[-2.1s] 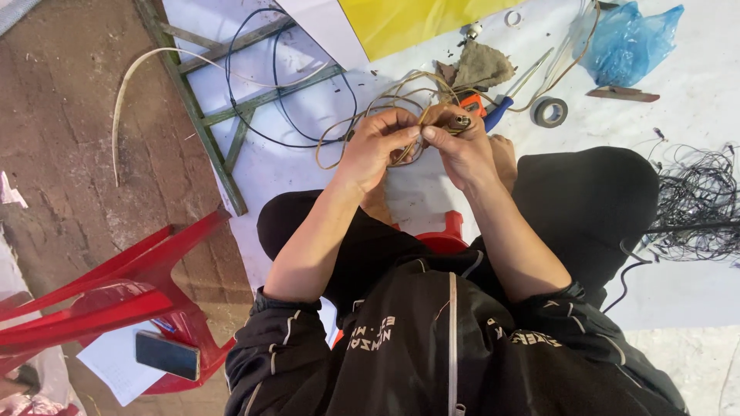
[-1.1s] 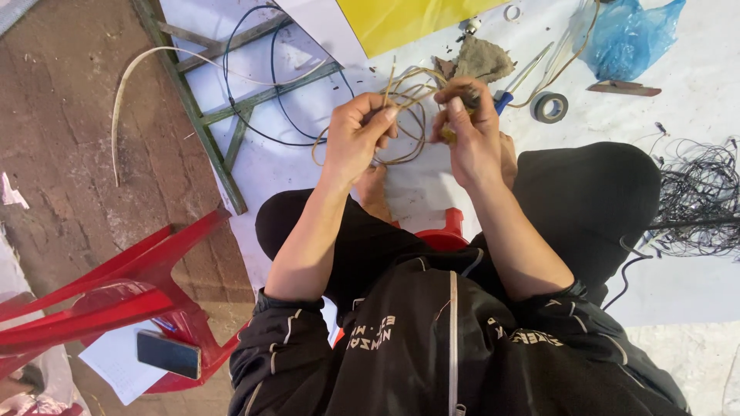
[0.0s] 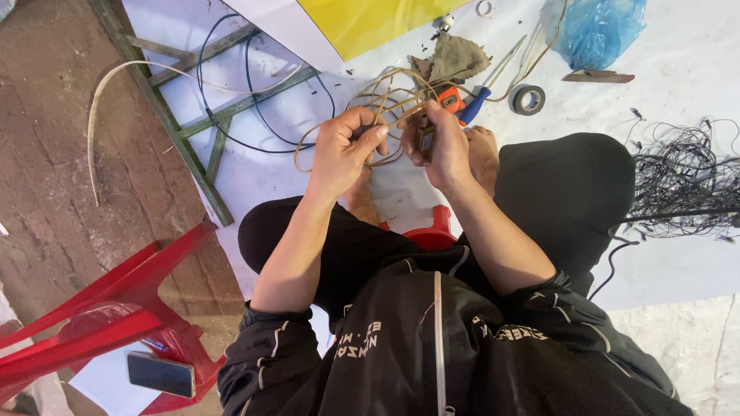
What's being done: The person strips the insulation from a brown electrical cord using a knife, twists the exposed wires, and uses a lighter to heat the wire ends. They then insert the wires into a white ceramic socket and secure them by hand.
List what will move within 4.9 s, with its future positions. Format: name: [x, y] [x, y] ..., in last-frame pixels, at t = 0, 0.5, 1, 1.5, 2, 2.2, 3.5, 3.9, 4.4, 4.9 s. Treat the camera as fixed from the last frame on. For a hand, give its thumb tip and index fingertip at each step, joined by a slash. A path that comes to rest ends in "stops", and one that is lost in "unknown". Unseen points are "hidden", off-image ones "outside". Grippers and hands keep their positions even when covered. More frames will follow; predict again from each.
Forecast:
left hand: [385, 128]/[386, 132] [387, 130]/[388, 133] [387, 130]/[388, 133] [389, 128]/[390, 133] [389, 127]/[390, 134] [388, 130]/[392, 137] [383, 128]/[387, 134] [388, 131]/[392, 139] [397, 140]/[397, 147] [383, 124]/[386, 129]
right hand: [435, 101]/[410, 134] [428, 112]/[399, 116] [428, 111]/[400, 114] [430, 109]/[401, 113] [425, 114]/[401, 114] [430, 108]/[403, 113] [425, 108]/[400, 113] stops

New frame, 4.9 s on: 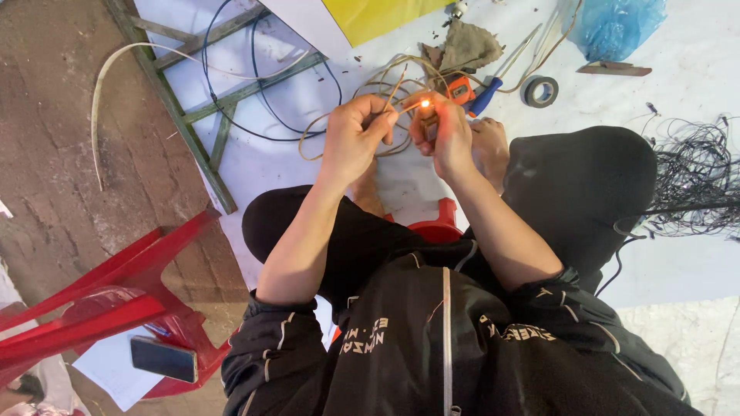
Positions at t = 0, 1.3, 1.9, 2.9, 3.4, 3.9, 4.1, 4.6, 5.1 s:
brown electrical cord: [391, 97] [394, 91] [408, 64] [391, 82] [395, 87] [406, 84] [402, 84] stops
yellow lighter: [429, 124] [438, 123] [431, 144] stops
blue-handled screwdriver: [497, 80] [497, 80] [504, 72] [531, 26] [708, 56] [587, 38] [593, 20] [566, 16] [551, 30]
left hand: [392, 115]/[396, 120] [376, 111]/[378, 117] [421, 122]/[418, 126] [386, 88]/[379, 105] [444, 79]/[439, 92] [470, 70]/[468, 76] [471, 59]/[471, 66] [465, 56]/[468, 60] [466, 57]/[467, 61]
right hand: [434, 100]/[405, 104] [434, 123]/[436, 122] [468, 112]/[504, 91] [504, 66]/[527, 22] [640, 100]/[666, 51] [529, 113]/[531, 94] [534, 105]/[532, 89] [514, 98]/[511, 82] [504, 106]/[505, 87]

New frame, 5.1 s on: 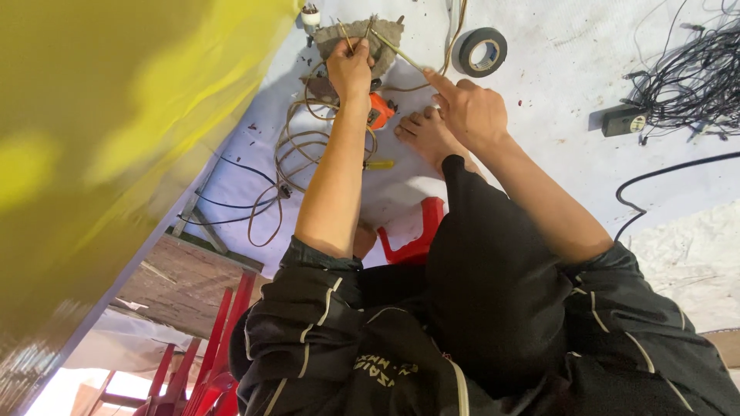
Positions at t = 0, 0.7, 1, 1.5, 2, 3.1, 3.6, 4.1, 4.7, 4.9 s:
brown electrical cord: [308, 141] [310, 142] [311, 145] [311, 141] [310, 142] [313, 144] [312, 145] [316, 158] outside outside
blue-handled screwdriver: [419, 68] [422, 64] [424, 64] [425, 69] [420, 73] [419, 71] [423, 71] [427, 86] hidden hidden
left hand: [363, 42]/[368, 45] [370, 45]/[371, 59] [364, 69]/[366, 78] [368, 53]/[371, 52] [368, 47]/[371, 49] [367, 79]/[373, 74] [369, 65]/[372, 64] [379, 98]/[382, 104] [300, 415]/[308, 411] outside
right hand: [439, 97]/[429, 70] [440, 87]/[429, 64] [441, 88]/[431, 64] [443, 94]/[434, 69] [439, 102]/[429, 73] [438, 98]/[426, 71] [440, 99]/[433, 72] [442, 104]/[437, 93] outside outside

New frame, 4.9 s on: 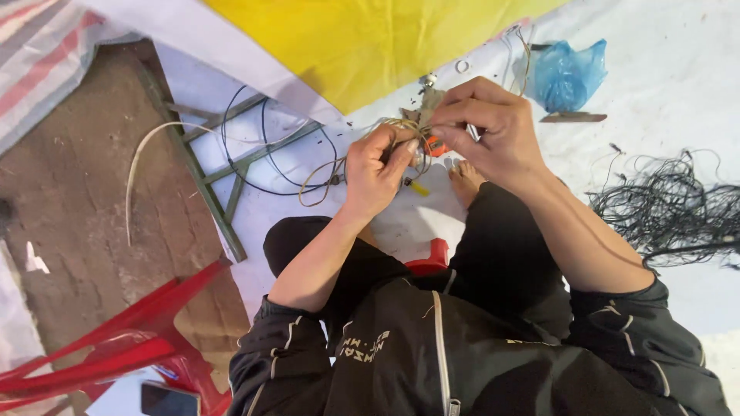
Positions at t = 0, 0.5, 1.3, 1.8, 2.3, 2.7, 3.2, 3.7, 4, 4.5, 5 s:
brown electrical cord: [402, 127] [376, 127] [373, 126] [378, 127] [376, 126] stops
left hand: [414, 139]/[416, 144] [383, 140]/[388, 146] [393, 148]/[400, 159] [392, 145]/[389, 158] [389, 139]/[390, 154] [372, 135]/[374, 145] [380, 138]/[379, 149] [387, 143]/[387, 147] stops
right hand: [431, 131]/[430, 120] [400, 125]/[400, 126] [408, 140]/[396, 137] [400, 141]/[397, 137] [405, 132]/[407, 135] [441, 96]/[441, 108] [389, 136]/[390, 129] [416, 117]/[415, 112] [404, 138]/[402, 131] [405, 139]/[405, 137] [413, 134]/[405, 133]

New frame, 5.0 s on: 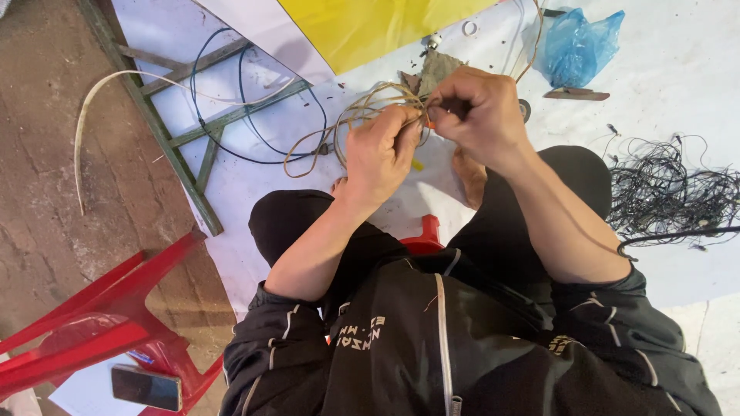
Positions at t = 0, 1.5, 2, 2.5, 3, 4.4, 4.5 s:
brown electrical cord: [391, 99] [372, 111] [383, 120] [372, 120] [376, 122] [385, 109] [384, 109]
left hand: [411, 122]/[413, 125] [397, 135]/[402, 137] [393, 151]/[392, 159] [399, 147]/[399, 156] [406, 159]/[397, 167] [418, 141]/[410, 151] [427, 140]/[414, 151]
right hand: [438, 109]/[430, 108] [424, 134]/[428, 146] [405, 146]/[419, 146] [427, 141]/[424, 159] [409, 162]/[421, 159] [431, 147]/[421, 132] [432, 139]/[427, 131]

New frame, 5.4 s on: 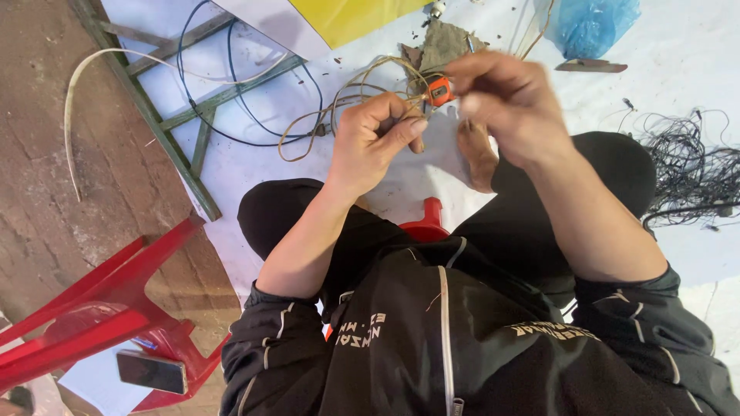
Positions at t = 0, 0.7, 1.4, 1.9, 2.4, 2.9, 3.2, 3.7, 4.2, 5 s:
brown electrical cord: [382, 90] [376, 96] [368, 67] [348, 100] [364, 123] [366, 110] [378, 93] [376, 97] [380, 95] [384, 95]
yellow lighter: [413, 144] [413, 144] [409, 146] [423, 81] [438, 111] [432, 100] [437, 95] [432, 108] [422, 121] [427, 120]
left hand: [423, 122]/[405, 137] [353, 106]/[357, 112] [324, 91]/[331, 95] [302, 93]/[305, 93] [347, 100]/[341, 82] [367, 103]/[349, 64] [387, 109]/[380, 82] [360, 99]/[361, 102] [372, 102]/[377, 111] [378, 102]/[383, 111]
right hand: [459, 103]/[451, 73] [533, 20]/[537, 37] [401, 163]/[404, 161] [416, 90]/[420, 69] [467, 68]/[410, 76] [451, 66]/[414, 79] [446, 68]/[442, 65] [423, 90]/[426, 82] [425, 85]/[401, 118] [428, 88]/[398, 105]

